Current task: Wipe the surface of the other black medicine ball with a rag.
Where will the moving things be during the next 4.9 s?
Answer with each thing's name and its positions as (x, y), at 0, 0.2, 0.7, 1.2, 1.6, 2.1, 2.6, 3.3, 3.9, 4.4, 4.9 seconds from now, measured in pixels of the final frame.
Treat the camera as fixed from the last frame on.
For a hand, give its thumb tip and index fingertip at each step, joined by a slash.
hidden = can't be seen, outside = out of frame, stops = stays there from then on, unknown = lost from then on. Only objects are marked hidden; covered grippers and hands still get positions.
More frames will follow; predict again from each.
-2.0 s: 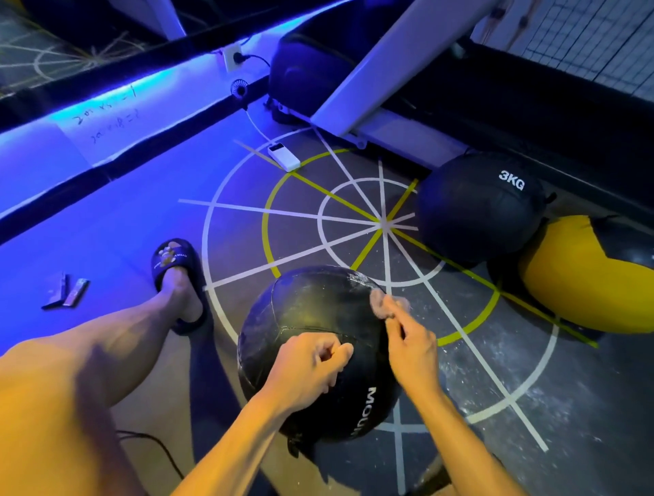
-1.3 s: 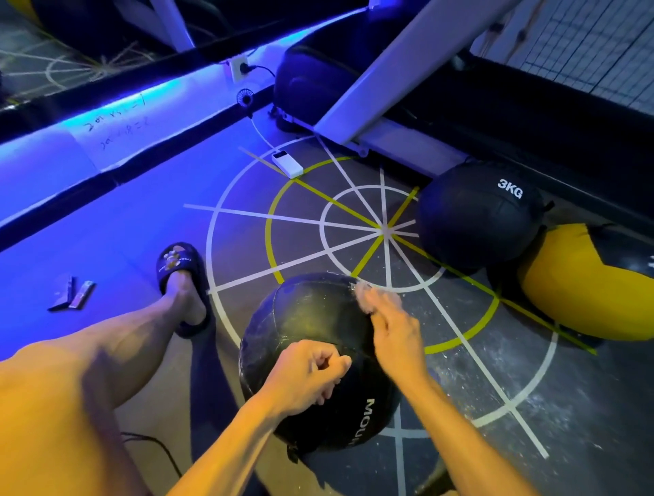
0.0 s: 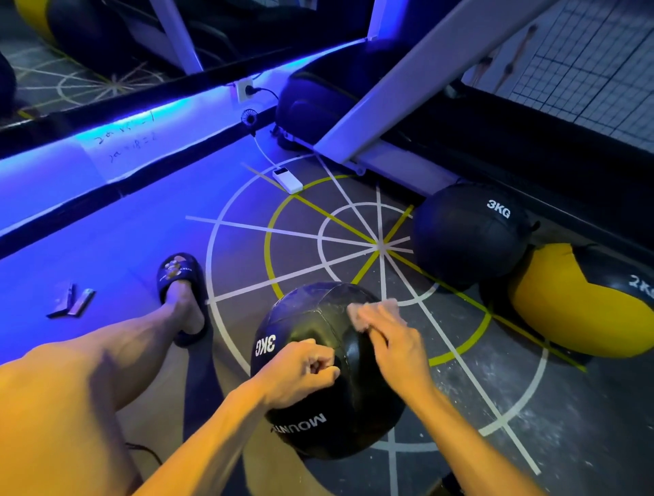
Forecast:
black 3 kg medicine ball: (329, 370) (333, 369) (337, 372) (340, 374) (341, 379) (344, 379) (345, 381) (348, 382) (357, 380) (334, 348) (305, 353)
small pinkish rag: (372, 314) (376, 329) (376, 354) (371, 313) (369, 309) (360, 346) (368, 345) (381, 334) (413, 359) (459, 377) (340, 366)
left hand: (338, 369)/(314, 375) (331, 362)/(310, 363) (323, 355)/(321, 320) (327, 361)/(329, 329) (329, 370)/(332, 338) (335, 372)/(338, 340) (338, 377)/(342, 348) (344, 377)/(344, 343) (357, 371)/(354, 364) (355, 316)/(361, 312) (295, 317)/(288, 309)
right hand: (376, 325)/(361, 318) (376, 351)/(369, 324) (370, 380)/(356, 354) (378, 317)/(362, 317) (360, 325)/(356, 310) (359, 343)/(351, 333) (368, 342)/(365, 340) (376, 314)/(373, 313) (410, 358)/(406, 348) (478, 369)/(472, 365) (334, 389)/(332, 365)

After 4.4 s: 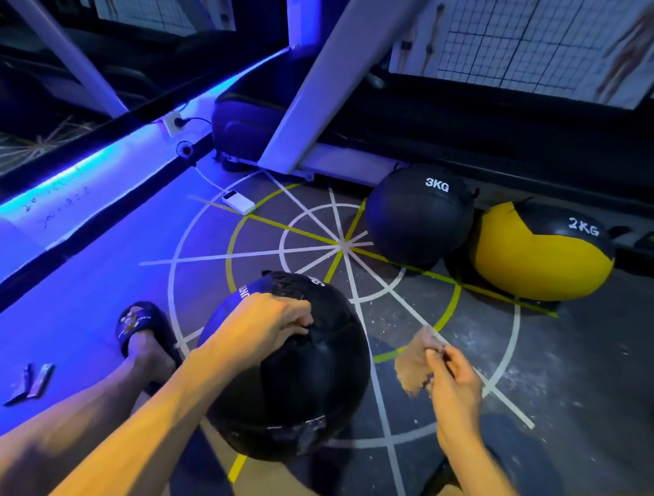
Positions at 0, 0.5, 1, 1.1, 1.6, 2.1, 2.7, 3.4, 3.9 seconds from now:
black 3 kg medicine ball: (285, 366) (259, 378) (246, 381) (239, 380) (240, 383) stops
small pinkish rag: (416, 361) (300, 381) (308, 323) (299, 335) (298, 337) (299, 347) (312, 364) (316, 390) (316, 393)
left hand: (301, 328)/(305, 323) (242, 345)/(233, 338) (212, 351)/(218, 354) (208, 349)/(216, 345) (203, 353)/(212, 354) (209, 345)/(217, 342) (251, 345)/(241, 317) (250, 349)/(241, 321) (252, 349)/(243, 323)
right hand: (432, 349)/(425, 346) (298, 406)/(290, 383) (321, 335)/(314, 309) (302, 351)/(292, 322) (303, 350)/(288, 331) (306, 361)/(292, 345) (317, 361)/(311, 363) (316, 376)/(314, 375) (319, 373)/(323, 378)

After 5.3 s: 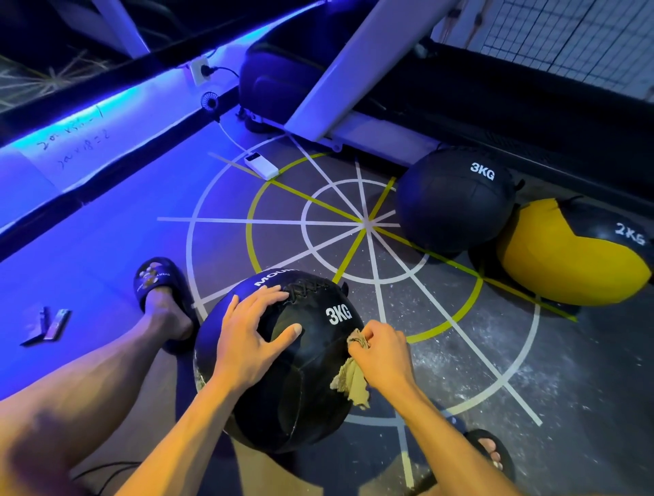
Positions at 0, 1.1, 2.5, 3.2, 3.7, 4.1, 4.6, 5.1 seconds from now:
black 3 kg medicine ball: (280, 361) (283, 363) (287, 373) (286, 375) stops
small pinkish rag: (353, 372) (276, 360) (329, 301) (291, 327) (285, 337) (310, 380) (332, 408) (299, 338)
left hand: (298, 324)/(287, 294) (256, 322)/(273, 292) (284, 348)/(268, 297) (282, 350)/(269, 296) (272, 367)/(270, 303) (269, 357)/(273, 302) (263, 334)/(266, 300) (295, 351)/(280, 294)
right hand: (356, 341)/(365, 350) (280, 369)/(268, 362) (326, 290)/(319, 292) (302, 323)/(295, 325) (296, 338)/(284, 338) (309, 377)/(304, 383) (330, 374)/(317, 377) (307, 360)/(285, 352)

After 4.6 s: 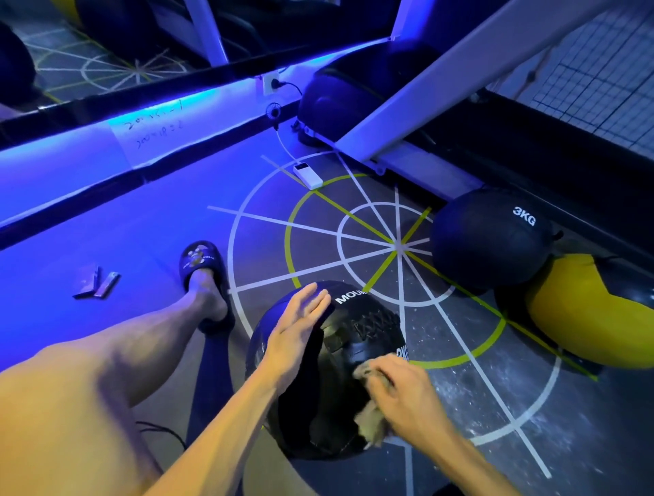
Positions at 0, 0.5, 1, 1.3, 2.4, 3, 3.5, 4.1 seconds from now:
black 3 kg medicine ball: (326, 370) (329, 370) (333, 373) (333, 374) (400, 353) (377, 358) stops
small pinkish rag: (369, 403) (348, 333) (354, 335) (355, 373) (499, 386) (424, 309) (374, 312) (356, 338)
left hand: (311, 325)/(319, 294) (338, 346)/(332, 291) (333, 321)/(328, 290) (330, 318)/(334, 296) (364, 314)/(348, 329) (354, 345)/(332, 306) (353, 354)/(335, 311) (341, 352)/(326, 308)
right hand: (371, 372)/(357, 372) (353, 354)/(333, 343) (362, 343)/(357, 338) (365, 386)/(351, 376) (511, 371)/(503, 368) (413, 315)/(404, 304) (370, 335)/(351, 326) (362, 355)/(343, 349)

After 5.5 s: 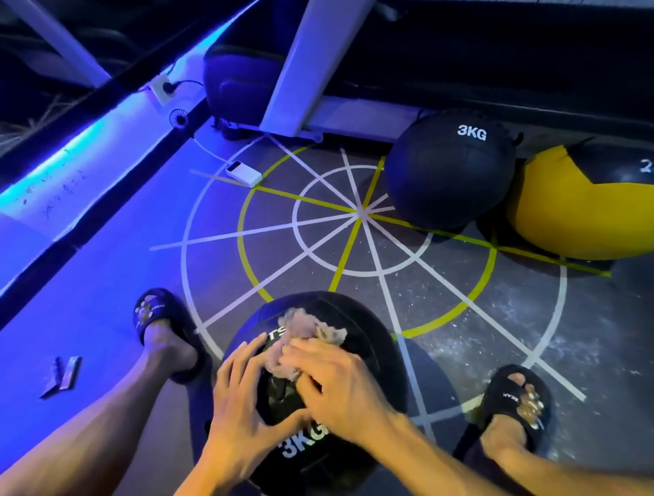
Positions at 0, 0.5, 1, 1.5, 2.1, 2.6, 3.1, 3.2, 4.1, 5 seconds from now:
black 3 kg medicine ball: (314, 394) (315, 400) (327, 417) (337, 417) (318, 381) (314, 375) (316, 376) (314, 376) (318, 376) (347, 359)
small pinkish rag: (299, 337) (343, 316) (319, 325) (420, 344) (415, 362) (347, 349) (314, 340) (360, 305) (361, 290) (370, 308)
left hand: (311, 413)/(282, 345) (300, 403)/(279, 343) (330, 437)/(312, 372) (271, 394)/(237, 374) (268, 405)/(232, 356) (272, 386)/(231, 345) (286, 391)/(238, 349) (281, 394)/(238, 350) (299, 390)/(254, 343) (280, 338)/(300, 322)
right hand: (301, 368)/(278, 358) (350, 331)/(338, 321) (323, 340)/(303, 337) (423, 350)/(410, 342) (420, 358)/(409, 346) (343, 390)/(328, 363) (327, 367)/(304, 343) (372, 323)/(355, 306) (368, 296)/(360, 295) (358, 327)/(347, 308)

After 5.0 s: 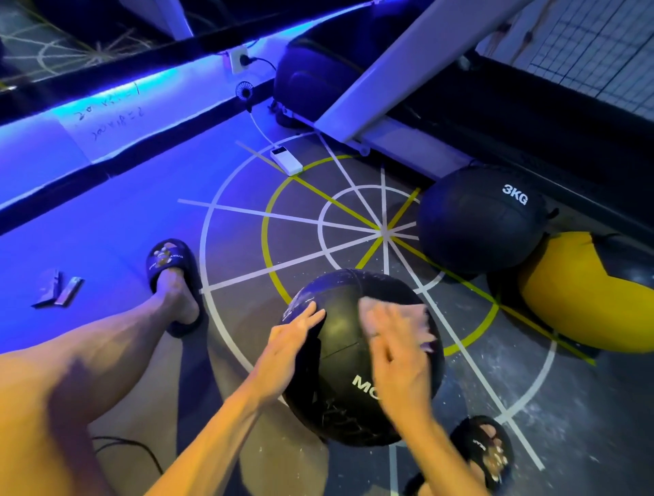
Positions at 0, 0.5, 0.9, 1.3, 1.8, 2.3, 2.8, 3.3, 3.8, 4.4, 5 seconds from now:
black 3 kg medicine ball: (361, 358) (362, 360) (375, 356) (378, 357) (380, 355) (385, 355) (386, 354) (387, 354) (392, 356) stops
small pinkish rag: (394, 319) (372, 336) (421, 313) (360, 301) (392, 277) (376, 285) (386, 281) (377, 279) (368, 285) (357, 289) (412, 283)
left hand: (307, 320)/(324, 312) (309, 312)/(335, 313) (360, 367)/(364, 332) (356, 373)/(365, 340) (361, 372)/(372, 340) (367, 370)/(382, 340) (365, 367)/(380, 337) (368, 368)/(381, 339) (372, 367)/(388, 348) (378, 366)/(392, 343) (381, 367)/(396, 340)
right hand: (379, 333)/(373, 313) (362, 358)/(348, 342) (421, 328)/(414, 301) (359, 323)/(335, 317) (405, 281)/(389, 278) (385, 291)/(374, 300) (388, 295)/(374, 292) (370, 296)/(354, 293) (360, 309)/(340, 306) (363, 305)/(346, 307) (415, 288)/(402, 288)

